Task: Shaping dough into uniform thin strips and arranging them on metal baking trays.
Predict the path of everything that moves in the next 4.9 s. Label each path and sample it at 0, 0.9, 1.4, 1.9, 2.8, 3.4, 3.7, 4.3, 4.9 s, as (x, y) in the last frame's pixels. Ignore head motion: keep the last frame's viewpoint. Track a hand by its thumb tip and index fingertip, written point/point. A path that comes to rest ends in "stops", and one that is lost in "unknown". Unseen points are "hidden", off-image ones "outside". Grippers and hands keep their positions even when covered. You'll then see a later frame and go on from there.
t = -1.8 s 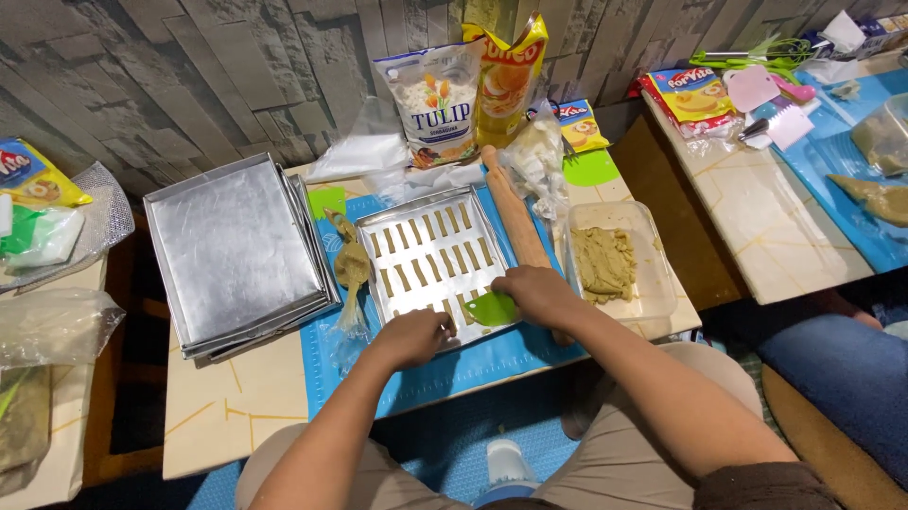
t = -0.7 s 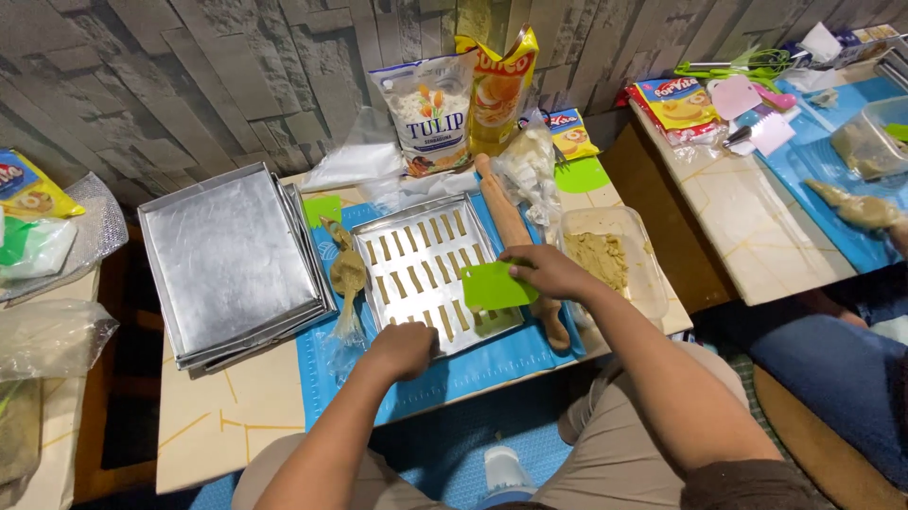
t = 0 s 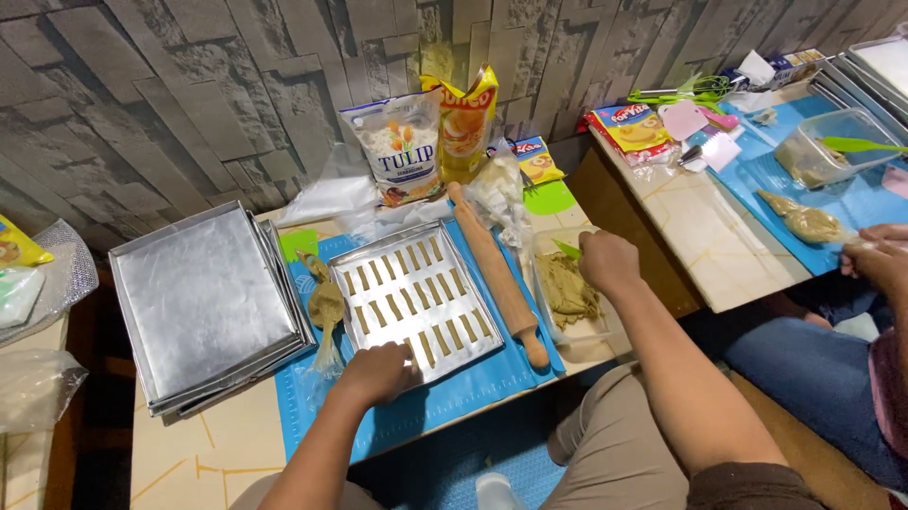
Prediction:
green plastic dough scraper: (569, 251) (512, 260) (440, 351) (440, 350) (441, 351) (502, 274) (577, 239) (557, 264) (527, 238)
left hand: (413, 371)/(410, 361) (366, 331)/(366, 321) (360, 327)/(356, 315) (362, 331)/(359, 320) (366, 331)/(361, 321) (369, 331)/(363, 321) (370, 332)/(365, 322) (372, 334)/(368, 322) (359, 326)/(353, 317)
right hand: (586, 257)/(584, 254) (533, 268)/(530, 246) (466, 336)/(444, 338) (466, 340)/(446, 338) (469, 344)/(449, 337) (532, 275)/(514, 261) (599, 239)/(593, 226) (567, 276)/(569, 271) (548, 242)/(545, 231)

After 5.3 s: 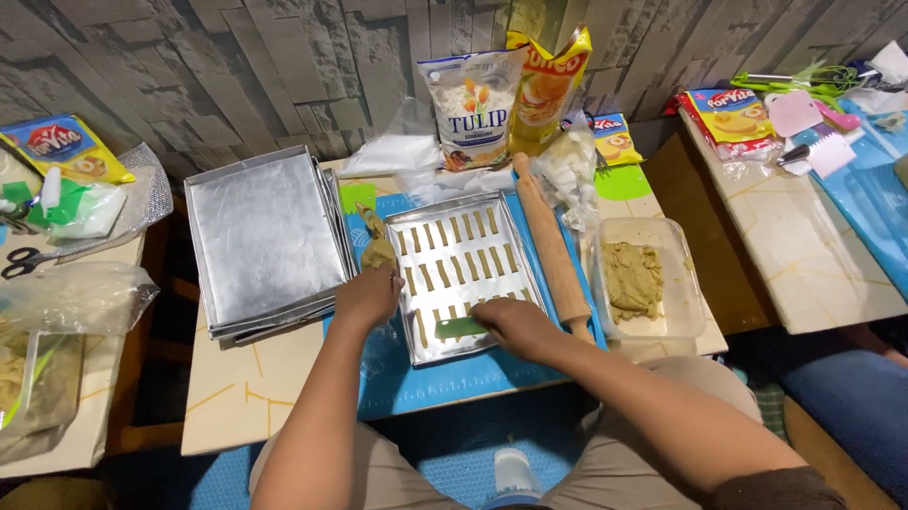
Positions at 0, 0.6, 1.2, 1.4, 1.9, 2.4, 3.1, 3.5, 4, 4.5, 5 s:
green plastic dough scraper: (461, 327) (448, 333) (447, 337) (447, 338) (456, 333) (526, 266) (638, 253) (614, 260) (641, 257) (580, 230) (436, 339)
left hand: (398, 281)/(394, 280) (401, 287)/(392, 284) (402, 288)/(394, 283) (402, 288)/(395, 284) (403, 287)/(396, 282) (407, 290)/(398, 285) (413, 290)/(402, 285) (412, 290)/(403, 284) (410, 289)/(403, 283) (388, 264)/(388, 260) (381, 258)/(380, 254)
right hand: (491, 328)/(468, 313) (469, 327)/(458, 324) (467, 333)/(456, 326) (470, 336)/(455, 328) (482, 332)/(463, 321) (548, 264)/(536, 253) (655, 262)/(653, 259) (621, 284)/(628, 278) (644, 262)/(662, 264) (594, 243)/(597, 227) (462, 330)/(449, 332)

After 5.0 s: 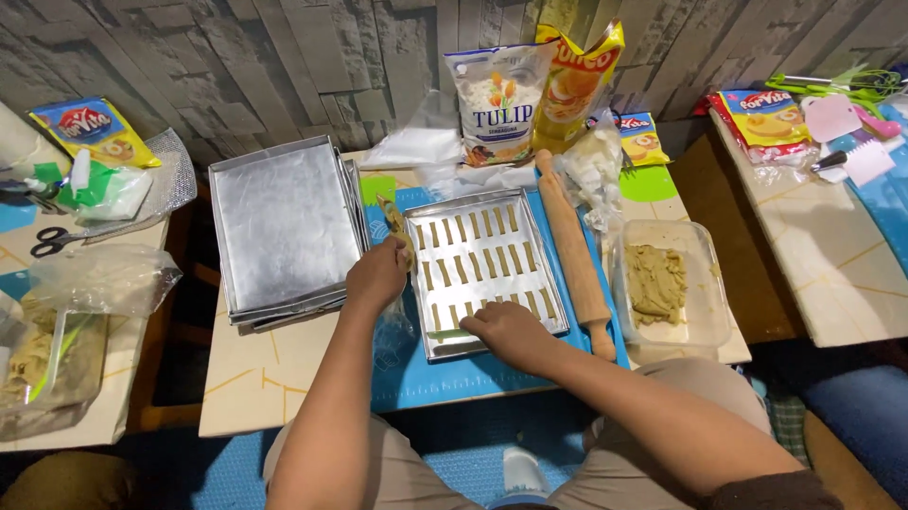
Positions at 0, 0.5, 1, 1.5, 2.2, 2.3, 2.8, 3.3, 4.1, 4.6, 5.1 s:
green plastic dough scraper: (453, 334) (446, 334) (445, 339) (447, 335) (448, 335) (450, 335) (458, 330) (546, 276) (644, 263) (649, 267) (610, 219)
left hand: (401, 251)/(400, 247) (402, 253)/(401, 250) (404, 254)/(402, 250) (404, 252)/(403, 249) (406, 254)/(403, 250) (406, 254)/(403, 250) (406, 254)/(403, 249) (407, 256)/(404, 249) (422, 260)/(418, 253) (420, 259)/(416, 251) (403, 247)/(404, 241)
right hand: (479, 327)/(465, 328) (471, 328)/(459, 326) (466, 334)/(456, 332) (469, 333)/(462, 330) (472, 332)/(466, 332) (474, 333)/(466, 331) (487, 328)/(472, 324) (570, 275)/(559, 261) (657, 270)/(651, 260) (655, 263)/(658, 256) (632, 232)/(629, 216)

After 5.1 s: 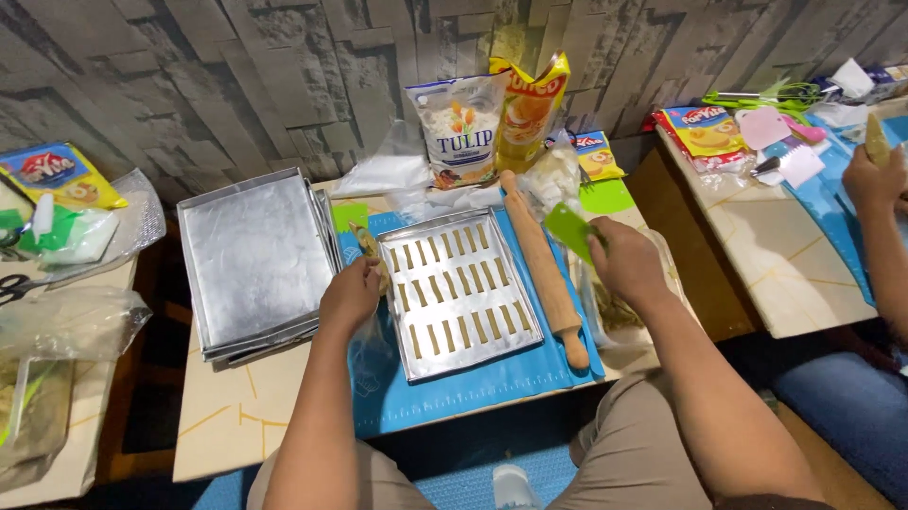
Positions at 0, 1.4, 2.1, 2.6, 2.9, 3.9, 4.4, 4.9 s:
green plastic dough scraper: (572, 231) (413, 320) (417, 329) (458, 265) (581, 223) (628, 276) (646, 273) (646, 273)
left hand: (375, 270)/(376, 265) (329, 246)/(335, 234) (328, 247)/(335, 235) (322, 248)/(329, 235) (329, 249)/(336, 236) (380, 269)/(386, 260) (413, 307)/(391, 301) (415, 311)/(394, 308)
right hand: (592, 242)/(589, 227) (441, 313)/(427, 313) (441, 321)/(427, 320) (489, 272)/(480, 263) (600, 232)/(601, 218) (635, 276)/(635, 269) (517, 287)/(512, 274) (503, 288)/(509, 258)

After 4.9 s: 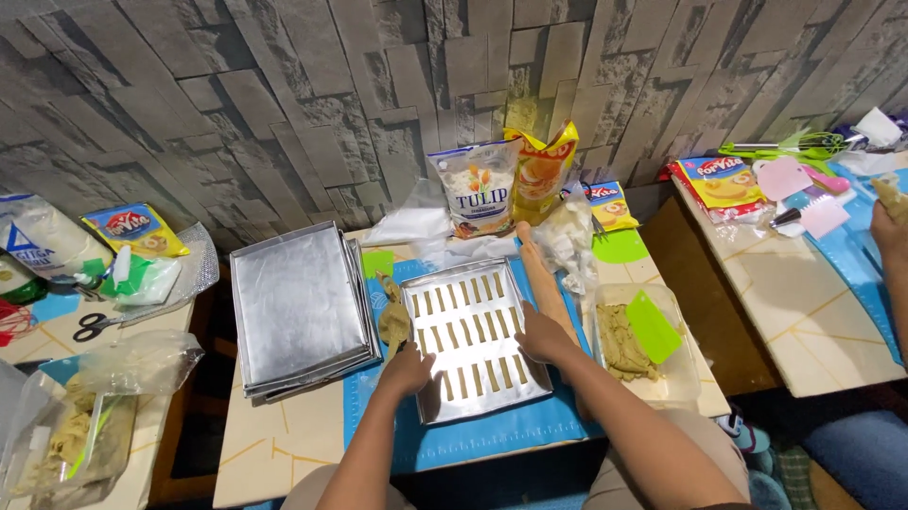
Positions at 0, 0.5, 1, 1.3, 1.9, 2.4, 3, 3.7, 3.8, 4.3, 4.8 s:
metal baking tray with dough strips: (475, 339) (481, 342) (492, 281) (470, 291) (456, 296) (455, 295) stops
left hand: (432, 353)/(414, 348) (435, 353)/(420, 347) (418, 319)/(410, 301) (387, 313)/(393, 308) (364, 315)/(381, 311) (361, 316)/(383, 311) (357, 315)/(382, 311) (364, 317)/(388, 313) (363, 317)/(387, 314) (360, 316)/(386, 313) (358, 311)/(389, 308)
right hand: (514, 334)/(522, 304) (541, 318)/(536, 309) (561, 284)/(555, 254) (551, 284)/(548, 257) (534, 287)/(526, 278) (526, 293)/(516, 266) (530, 303)/(518, 295) stops

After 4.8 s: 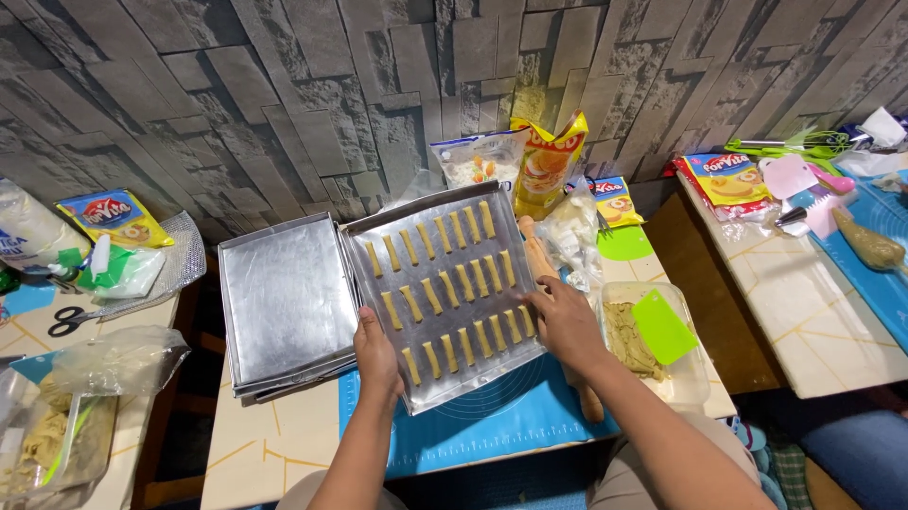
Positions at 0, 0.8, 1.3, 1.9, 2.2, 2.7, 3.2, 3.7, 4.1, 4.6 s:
metal baking tray with dough strips: (448, 295) (447, 284) (525, 223) (538, 208) (534, 210) (554, 194) (619, 168) (605, 176) (589, 183) (531, 218)
empty metal baking tray: (288, 300) (288, 300) (289, 297) (291, 297) (286, 293) (277, 251) (462, 303) (481, 331) (487, 349) (498, 369)
left hand: (356, 312)/(387, 309) (355, 305)/(387, 296) (265, 310)/(254, 302) (236, 355)/(221, 349) (225, 346)/(219, 346) (212, 307)/(206, 304) (382, 343)/(378, 323) (414, 366)/(412, 344) (430, 412)/(410, 355) (428, 343)/(437, 340)
right hand: (535, 312)/(521, 304) (527, 287)/(514, 297) (610, 255)/(593, 261) (621, 250)/(599, 257) (620, 249)/(598, 257) (637, 247)/(615, 251) (689, 243)/(666, 239) (676, 240)/(659, 244) (667, 242)/(650, 244) (626, 251)/(608, 256)

